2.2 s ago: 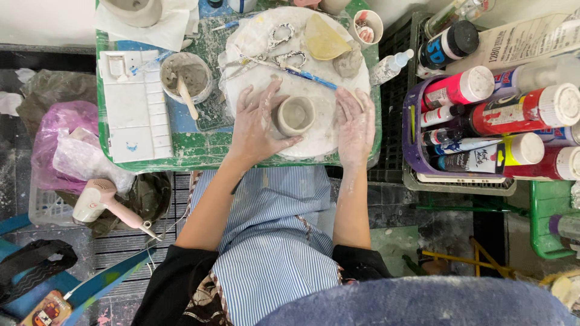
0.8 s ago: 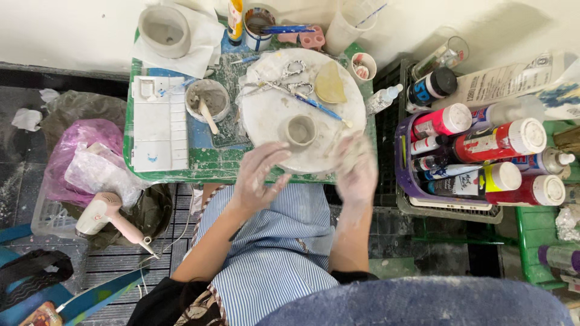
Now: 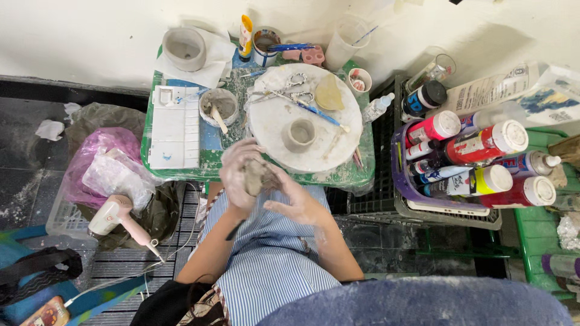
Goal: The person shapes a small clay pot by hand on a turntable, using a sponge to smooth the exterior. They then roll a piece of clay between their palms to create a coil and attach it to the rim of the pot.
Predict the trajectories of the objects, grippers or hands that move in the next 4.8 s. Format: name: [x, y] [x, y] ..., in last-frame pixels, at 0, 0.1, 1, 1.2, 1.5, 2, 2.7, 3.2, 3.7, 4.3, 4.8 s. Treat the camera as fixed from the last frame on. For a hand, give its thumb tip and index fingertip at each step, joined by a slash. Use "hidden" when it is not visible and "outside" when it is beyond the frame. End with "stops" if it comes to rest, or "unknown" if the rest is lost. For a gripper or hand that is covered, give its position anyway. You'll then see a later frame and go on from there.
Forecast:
grey clay lump: [257, 177] [256, 175] [260, 186] [260, 189] [262, 197] [257, 164] [262, 113] [255, 120] [293, 171] [279, 171] [272, 109]
small clay piece (coil): hidden hidden hidden hidden hidden [338, 168] [340, 179] [335, 175] [306, 174] [312, 190] [341, 173]
left hand: [251, 170]/[263, 160] [246, 165]/[258, 161] [265, 178]/[268, 168] [251, 172]/[260, 171] [262, 189]/[265, 181] [249, 171]/[251, 155] [266, 128]/[258, 103] [265, 131]/[248, 104] [292, 183]/[291, 157] [286, 187]/[275, 157] [278, 125]/[269, 91]
right hand: [266, 206]/[265, 164] [262, 198]/[263, 164] [267, 194]/[263, 178] [261, 202]/[260, 186] [267, 206]/[274, 197] [329, 178]/[335, 170] [341, 179]/[340, 173] [341, 178]/[332, 171] [300, 183]/[305, 164] [309, 190]/[309, 183] [345, 175]/[339, 168]

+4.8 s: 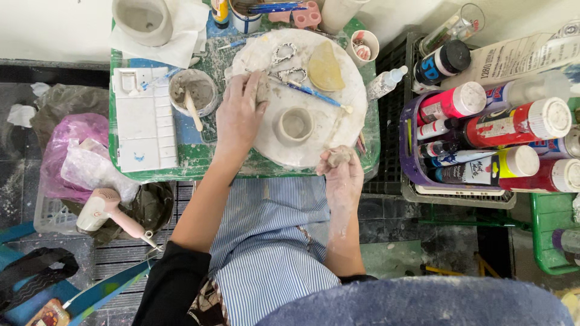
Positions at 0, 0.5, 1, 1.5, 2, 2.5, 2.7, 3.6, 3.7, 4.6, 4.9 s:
small clay piece (coil): [339, 158] [287, 157] [241, 147] hidden hidden hidden [299, 177] [324, 163] [328, 166] [315, 170] [311, 172]
left hand: [268, 105]/[254, 67] [276, 140]/[268, 111] [234, 139]/[245, 119] [295, 202]/[304, 148] [290, 191]/[299, 146] [317, 196]/[322, 147] [292, 161]/[312, 137] [316, 183]/[321, 173] [318, 200]/[321, 176] [298, 188]/[300, 170] [308, 188]/[305, 165]
right hand: [343, 160]/[337, 151] [308, 175]/[295, 148] [326, 180]/[316, 156] [318, 189]/[323, 146] [332, 183]/[345, 130] [393, 171]/[403, 132] [362, 165]/[372, 135] [352, 154]/[335, 159] [357, 147]/[342, 163] [376, 155]/[349, 171] [369, 172]/[329, 139]

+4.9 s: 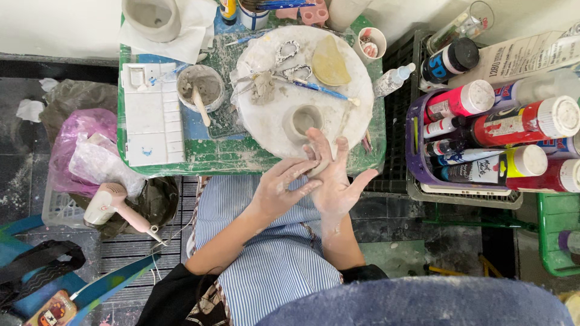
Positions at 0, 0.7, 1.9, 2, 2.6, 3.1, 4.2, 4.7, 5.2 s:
small clay piece (coil): [318, 168] hidden [299, 170] stops
left hand: [315, 185]/[312, 161] [336, 207]/[342, 153] [284, 170]/[302, 148] [293, 175]/[301, 140] [296, 186]/[292, 159] [293, 177]/[291, 158] [290, 179]/[290, 167] [291, 184]/[291, 166] [288, 180]/[287, 166]
right hand: [378, 170]/[338, 136] [348, 176]/[340, 139] [298, 184]/[302, 166] [301, 179]/[303, 168] [313, 171]/[314, 165] [302, 176]/[309, 170] [300, 178]/[307, 164] [304, 180]/[306, 168] [306, 178]/[304, 167]

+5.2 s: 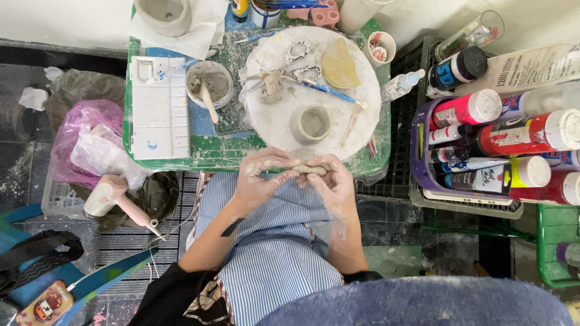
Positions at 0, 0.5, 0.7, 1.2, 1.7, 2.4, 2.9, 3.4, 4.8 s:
small clay piece (coil): [309, 169] [310, 169] [310, 170] [312, 173] [312, 168] [311, 167] [310, 171] [312, 166] [258, 148]
round yellow sponge: [340, 64] [340, 64] [340, 64] [340, 64] [340, 64] [340, 64] [340, 64] [340, 64] [337, 154]
left hand: [296, 177]/[296, 162] [297, 177]/[298, 162] [300, 186]/[297, 161] [301, 185]/[300, 163] [303, 183]/[300, 161] [304, 179]/[303, 162] [303, 184]/[303, 165] [301, 177]/[302, 160] [260, 160]/[263, 135]
right hand: [313, 175]/[312, 164] [312, 174]/[314, 165] [312, 175]/[317, 164] [311, 177]/[315, 168] [320, 173]/[323, 161] [326, 172]/[326, 160] [322, 173]/[322, 162] [317, 170]/[322, 158] [357, 154]/[346, 136]

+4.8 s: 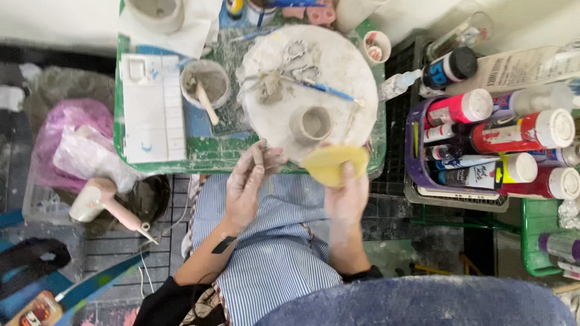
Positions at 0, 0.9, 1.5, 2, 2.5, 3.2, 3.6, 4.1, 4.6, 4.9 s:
small clay piece (coil): [260, 159] [280, 176] [293, 187] [279, 186] [275, 182] [296, 186] [303, 186] [301, 179] [297, 185] [293, 187]
round yellow sponge: [335, 165] [312, 201] [287, 182] [291, 183] [360, 100] [352, 98] stops
left hand: [262, 171]/[265, 147] [284, 204]/[285, 179] [288, 187]/[285, 179] [284, 191]/[280, 178] [274, 188]/[279, 180] [295, 199]/[296, 178] [294, 198]/[298, 184] [287, 191]/[286, 176] stops
right hand: [353, 165]/[343, 148] [340, 175]/[322, 204] [312, 180]/[294, 169] [315, 185]/[295, 172] [370, 93]/[376, 81] [295, 187]/[297, 178] [312, 184]/[303, 178] [312, 180]/[310, 164] [301, 189]/[305, 181] [301, 193]/[302, 184]

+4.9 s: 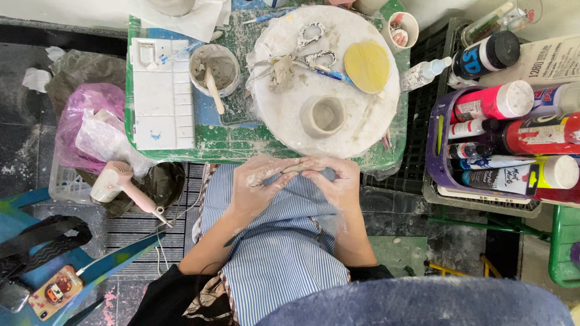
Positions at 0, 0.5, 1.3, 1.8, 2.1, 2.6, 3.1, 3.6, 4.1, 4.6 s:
left hand: [292, 177]/[291, 158] [291, 177]/[289, 159] [293, 183]/[295, 168] [292, 180]/[293, 165] [288, 178]/[289, 160] [283, 187]/[279, 169] [283, 185]/[278, 171] [286, 179]/[286, 161] [284, 175]/[287, 155] [284, 178]/[276, 153]
right hand: [306, 173]/[308, 163] [302, 174]/[303, 159] [305, 174]/[304, 165] [299, 176]/[303, 162] [305, 173]/[296, 159] [308, 174]/[306, 165] [306, 174]/[306, 165] [309, 173]/[309, 164] [304, 173]/[308, 152] [299, 178]/[302, 157]

